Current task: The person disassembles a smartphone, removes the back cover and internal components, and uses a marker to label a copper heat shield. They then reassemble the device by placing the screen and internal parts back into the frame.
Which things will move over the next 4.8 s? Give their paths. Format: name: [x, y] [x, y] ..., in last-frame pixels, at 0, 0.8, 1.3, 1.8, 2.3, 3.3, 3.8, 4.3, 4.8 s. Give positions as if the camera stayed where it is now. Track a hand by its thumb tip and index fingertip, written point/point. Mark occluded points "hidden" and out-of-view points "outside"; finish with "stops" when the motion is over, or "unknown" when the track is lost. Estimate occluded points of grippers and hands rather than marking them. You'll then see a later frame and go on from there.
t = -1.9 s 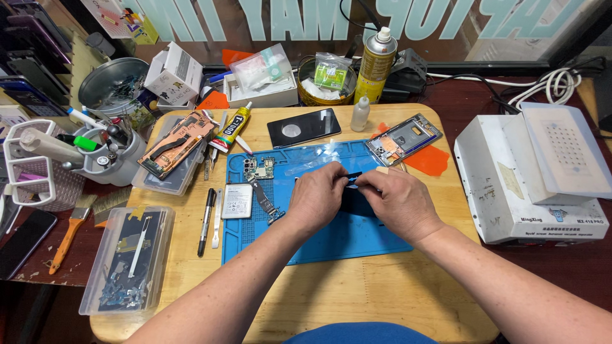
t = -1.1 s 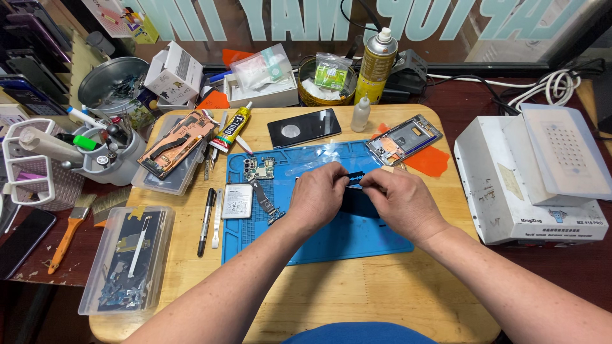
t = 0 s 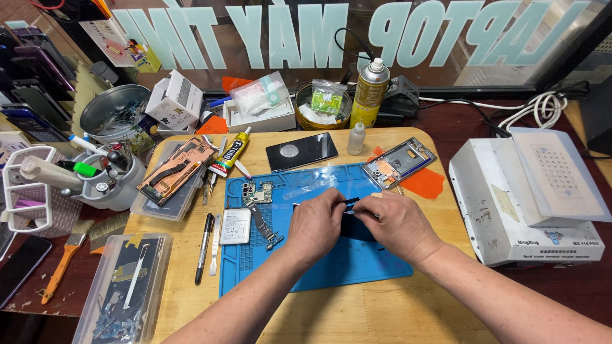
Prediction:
black smartphone screen assembly: [350, 225] [350, 226] [349, 230] [348, 230] [347, 232] [330, 222] [338, 211] [368, 221] [374, 221]
small black pry tool: [350, 202] [351, 201] [345, 194] [345, 193] [344, 196] [289, 185] stops
left hand: [344, 204]/[342, 205] [343, 202]/[340, 205] [338, 199]/[334, 203] [336, 200]/[334, 204] [336, 200]/[334, 204] [281, 176]/[276, 177] [335, 177]/[324, 174] [383, 197]/[385, 181] [385, 196]/[387, 182]
right hand: [358, 215]/[360, 211] [358, 216]/[358, 213] [356, 218]/[355, 214] [357, 216]/[353, 212] [350, 217]/[347, 214] [349, 222]/[351, 219] [362, 214]/[363, 209] [389, 230]/[389, 229] [390, 230]/[391, 230]

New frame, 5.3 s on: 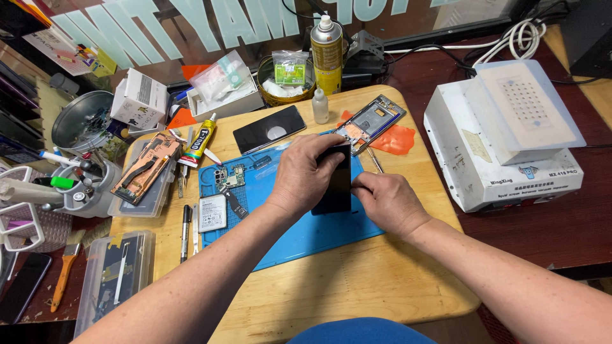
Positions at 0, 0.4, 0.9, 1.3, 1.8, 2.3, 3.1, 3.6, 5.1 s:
black smartphone screen assembly: [337, 182] [339, 183] [340, 181] [339, 182] [337, 182] [333, 182] [332, 181] [332, 184] [302, 211]
left hand: [340, 156]/[339, 141] [343, 161]/[343, 148] [345, 158]/[344, 144] [341, 157]/[340, 141] [338, 157]/[337, 142] [337, 155]/[336, 141] [337, 154]/[336, 140] [335, 155]/[333, 141] [261, 201]/[264, 201]
right hand: [353, 189]/[355, 188] [356, 200]/[357, 198] [357, 199]/[358, 198] [356, 184]/[358, 184] [355, 175]/[357, 175] [352, 173]/[354, 174] [350, 158]/[352, 157] [350, 164]/[352, 162] [269, 164]/[266, 153]

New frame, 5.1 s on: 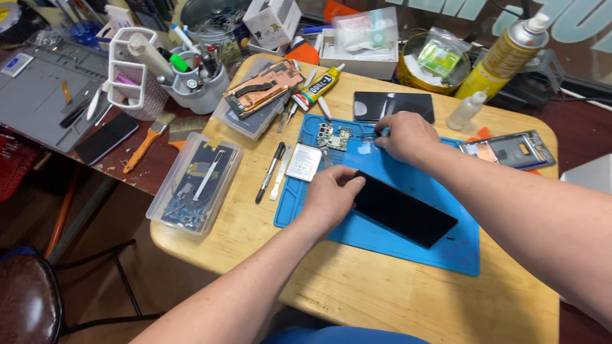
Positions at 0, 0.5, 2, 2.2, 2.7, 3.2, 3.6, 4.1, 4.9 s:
black smartphone screen assembly: [398, 208] [424, 197] [424, 199] [423, 198] [425, 198] [423, 198] [427, 202] [417, 199] [407, 192]
small black pry tool: [370, 136] [439, 135] [461, 196] [459, 194] [459, 192] [458, 191] [457, 188] [427, 178] [416, 176]
left hand: [364, 177]/[362, 177] [390, 163]/[385, 172] [404, 165]/[402, 175] [404, 164]/[402, 176] [404, 164]/[402, 176] [403, 167]/[401, 176] [402, 168]/[400, 178] [400, 164]/[398, 182] [385, 159]/[402, 175]
right hand: [378, 144]/[379, 131] [444, 146]/[444, 136] [459, 202]/[463, 199] [457, 199]/[461, 198] [456, 199]/[460, 197] [453, 196]/[458, 192] [453, 195]/[459, 193] [426, 183]/[434, 181] [418, 181]/[424, 181]

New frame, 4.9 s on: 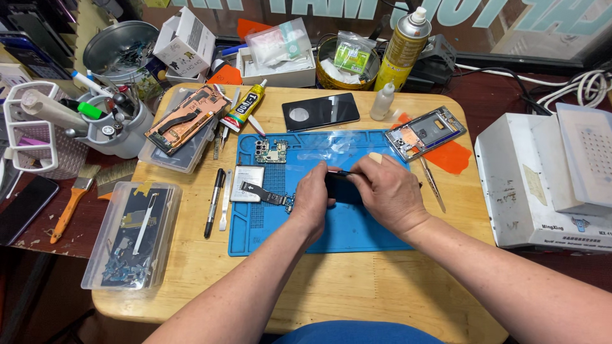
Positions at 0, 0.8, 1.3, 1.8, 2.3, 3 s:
black smartphone screen assembly: [345, 188] [342, 188] [341, 188] [340, 188] [366, 191] [368, 188]
right hand: [350, 176]/[356, 175] [345, 177]/[350, 175] [343, 176]/[350, 175] [336, 174]/[343, 169] [351, 174]/[348, 148] [386, 102]/[394, 92]

